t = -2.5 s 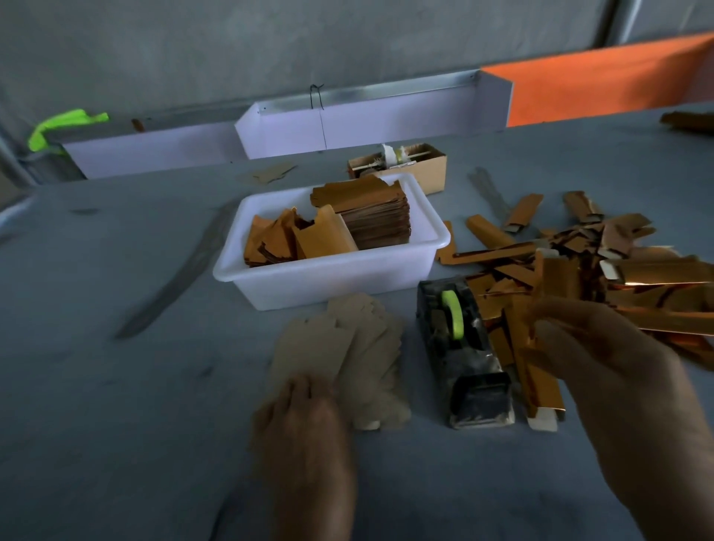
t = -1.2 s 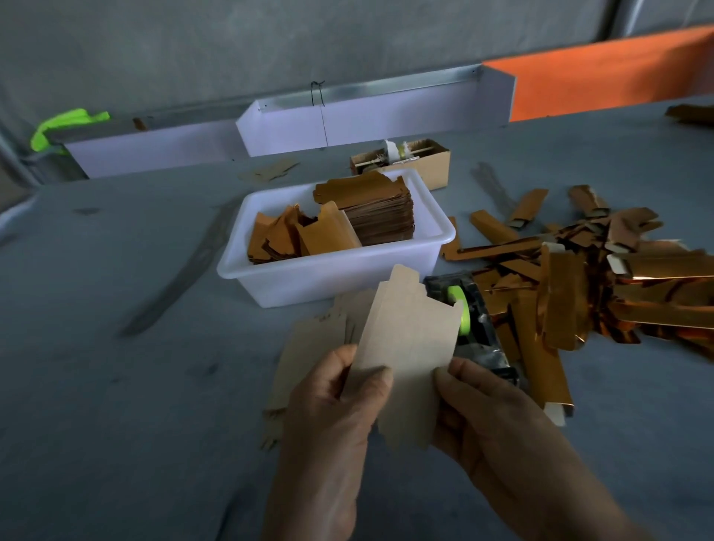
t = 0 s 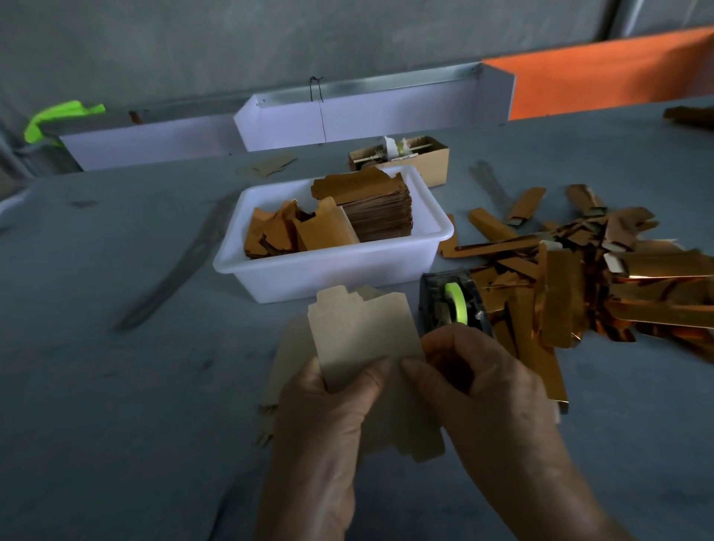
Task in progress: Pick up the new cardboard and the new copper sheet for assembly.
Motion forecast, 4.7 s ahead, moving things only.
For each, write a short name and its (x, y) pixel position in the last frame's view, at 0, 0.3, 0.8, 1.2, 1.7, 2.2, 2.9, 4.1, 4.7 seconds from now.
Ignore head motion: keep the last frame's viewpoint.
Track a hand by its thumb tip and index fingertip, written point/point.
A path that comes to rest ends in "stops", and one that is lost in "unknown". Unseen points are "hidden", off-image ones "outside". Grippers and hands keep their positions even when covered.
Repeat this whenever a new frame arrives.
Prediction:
copper-faced cardboard box blank: (374, 370) (367, 357) (378, 375) (423, 403) (439, 384) (461, 361) (466, 408) (438, 388) (493, 385)
left hand: (397, 363)/(382, 342) (393, 363)/(388, 355) (403, 365)/(407, 374) (443, 377)/(434, 362) (423, 371)/(429, 331) (440, 448)/(449, 386) (451, 387)/(461, 401) (425, 374)/(432, 378) (482, 368)/(483, 370)
right hand: (400, 364)/(411, 368) (386, 387)/(401, 368) (391, 373)/(390, 366) (423, 350)/(425, 366) (430, 341)/(431, 332) (432, 335)/(438, 352) (475, 325)/(449, 349) (489, 358)/(491, 381) (485, 387)/(486, 391)

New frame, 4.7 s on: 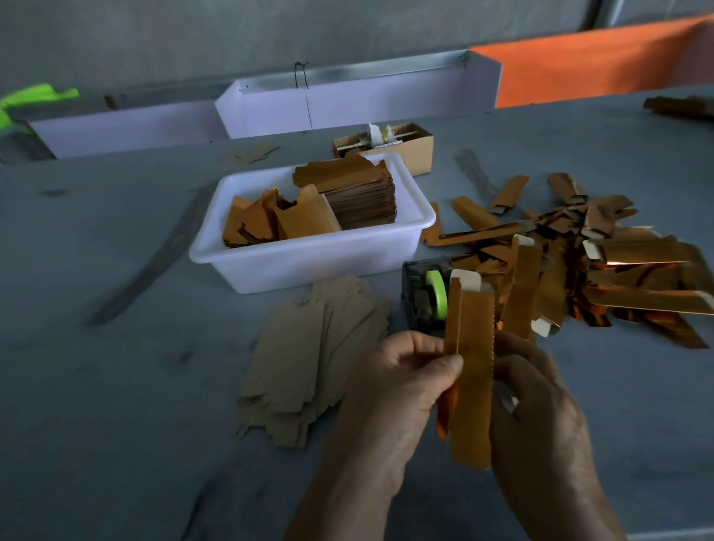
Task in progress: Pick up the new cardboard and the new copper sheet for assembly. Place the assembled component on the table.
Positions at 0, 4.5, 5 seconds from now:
copper-faced cardboard box blank: (470, 370) (577, 317) (577, 317)
copper-faced cardboard box blank: (284, 355) (352, 364) (356, 362)
left hand: (460, 354)/(461, 356) (330, 334)/(317, 295) (385, 353)/(359, 331)
right hand: (463, 373)/(464, 377) (389, 382)/(386, 358) (389, 380)/(392, 369)

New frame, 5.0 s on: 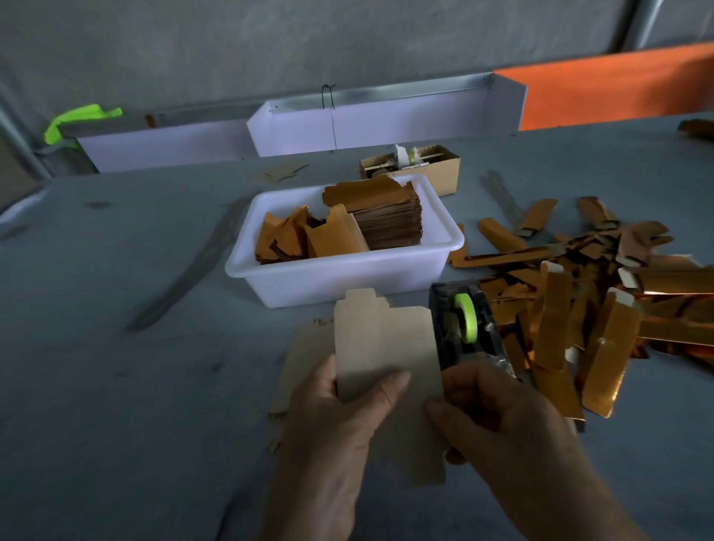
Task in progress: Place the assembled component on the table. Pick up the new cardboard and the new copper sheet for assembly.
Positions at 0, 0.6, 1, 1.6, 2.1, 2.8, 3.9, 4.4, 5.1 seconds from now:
copper-faced cardboard box blank: (389, 384) (391, 376) (420, 402) (467, 378) (491, 384) (436, 386) (505, 390) (507, 397) (491, 386)
left hand: (418, 376)/(391, 353) (414, 371)/(426, 377) (429, 382)/(440, 387) (457, 424)/(465, 372) (479, 424)/(487, 369) (416, 374)/(423, 393) (482, 369)/(488, 383) (489, 374)/(489, 383) (472, 365)/(474, 375)
right hand: (420, 403)/(424, 393) (383, 464)/(382, 365) (452, 391)/(457, 347) (457, 360)/(452, 355) (466, 357)/(468, 380) (520, 355)/(516, 364) (492, 395)/(497, 403) (488, 407)/(496, 403) (541, 375)/(546, 381)

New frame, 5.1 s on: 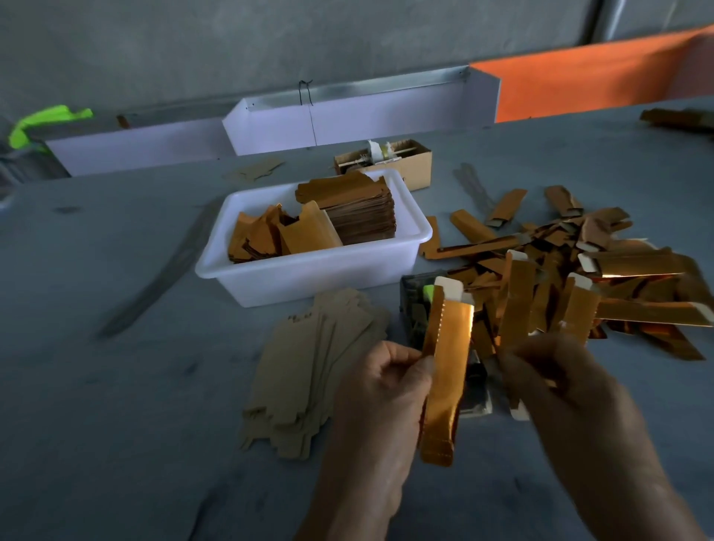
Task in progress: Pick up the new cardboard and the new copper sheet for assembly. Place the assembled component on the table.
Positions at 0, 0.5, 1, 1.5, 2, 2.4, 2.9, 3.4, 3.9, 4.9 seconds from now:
copper-faced cardboard box blank: (446, 370) (462, 382) (460, 392) (470, 360) (470, 381) (555, 316) (562, 326) stops
copper-faced cardboard box blank: (283, 368) (283, 368) (283, 368) (283, 368) (283, 368) (283, 368) (295, 345) (415, 323) (417, 341) (400, 369)
left hand: (434, 352)/(436, 361) (455, 369)/(464, 377) (460, 366)/(473, 388) (470, 375)/(473, 387) (449, 364)/(463, 366) (323, 361)/(295, 373) (300, 373)/(303, 389) (444, 375)/(451, 367) (385, 362)/(386, 349) (405, 381)/(384, 337)
right hand: (499, 358)/(501, 363) (463, 380)/(444, 372) (455, 380)/(471, 351) (450, 374)/(479, 349) (463, 376)/(462, 360) (556, 278)/(557, 289) (516, 317)/(512, 306) (436, 364)/(400, 357) (450, 363)/(425, 354) (431, 348)/(426, 348)

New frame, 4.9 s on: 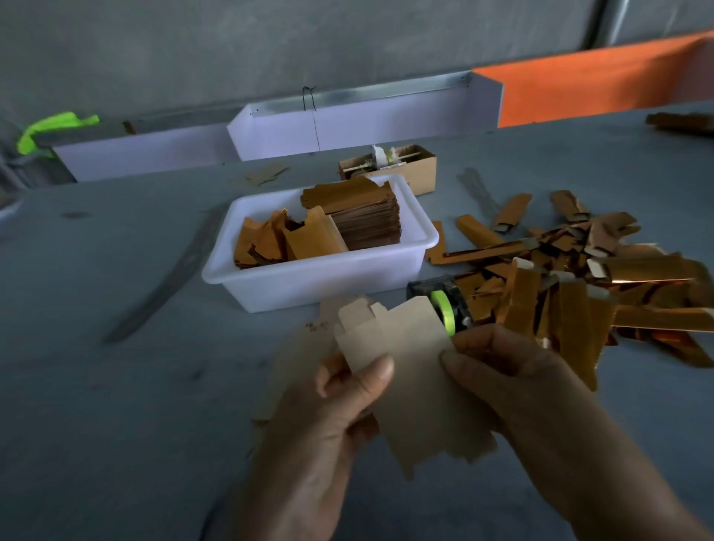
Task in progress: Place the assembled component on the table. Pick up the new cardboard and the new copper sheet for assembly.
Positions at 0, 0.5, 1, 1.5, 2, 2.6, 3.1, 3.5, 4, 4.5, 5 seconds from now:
copper-faced cardboard box blank: (415, 382) (395, 384) (409, 398) (436, 413) (451, 367) (417, 382) (446, 394) (452, 392) (461, 376) (472, 380) (471, 382)
left hand: (415, 390)/(393, 345) (404, 373)/(399, 345) (426, 374)/(435, 368) (423, 382)/(423, 366) (461, 488)/(456, 410) (400, 372)/(407, 382) (428, 381)/(434, 398) (429, 377)/(441, 395) (446, 362)/(451, 377) (456, 365)/(459, 376) (463, 369)/(469, 385)
right hand: (440, 356)/(435, 356) (419, 386)/(428, 382) (414, 379)/(428, 367) (432, 366)/(427, 361) (435, 356)/(435, 380) (494, 328)/(487, 344) (461, 357)/(458, 369) (475, 352)/(465, 367) (469, 382)/(478, 402) (474, 390)/(475, 402) (509, 384)/(492, 372)

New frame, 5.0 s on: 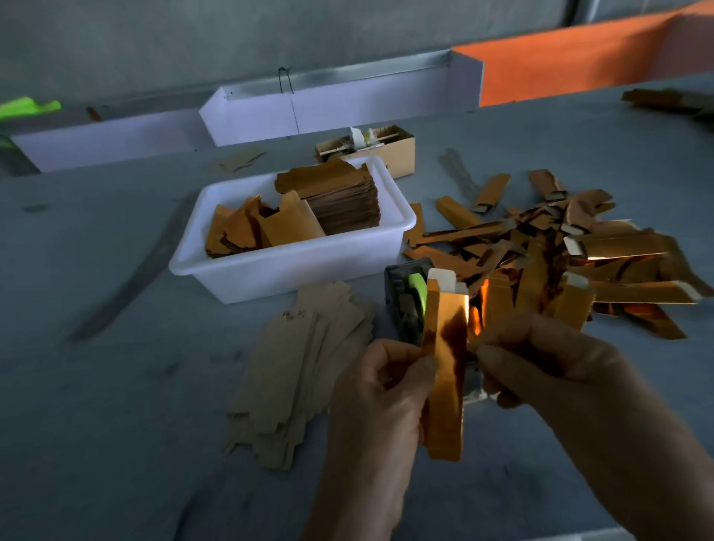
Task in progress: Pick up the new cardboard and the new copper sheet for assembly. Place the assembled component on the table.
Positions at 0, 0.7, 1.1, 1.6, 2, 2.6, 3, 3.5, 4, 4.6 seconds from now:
copper-faced cardboard box blank: (445, 364) (457, 383) (459, 375) (446, 358) (498, 333) (528, 319) (552, 308) stops
copper-faced cardboard box blank: (272, 369) (272, 369) (272, 369) (272, 369) (272, 369) (281, 345) (392, 325) (396, 332) (410, 365) (362, 370)
left hand: (439, 352)/(445, 367) (445, 366)/(465, 376) (437, 365)/(455, 380) (430, 352)/(442, 360) (337, 352)/(308, 324) (291, 377)/(299, 391) (443, 372)/(440, 360) (403, 369)/(384, 355) (383, 378)/(389, 330) (394, 353)/(370, 317)
right hand: (482, 364)/(465, 353) (445, 364)/(466, 343) (441, 351)/(464, 331) (445, 371)/(455, 345) (481, 304)/(482, 286) (522, 287)/(511, 278) (419, 346)/(390, 351) (433, 340)/(402, 338) (427, 314)/(422, 283) (414, 357)/(405, 349)

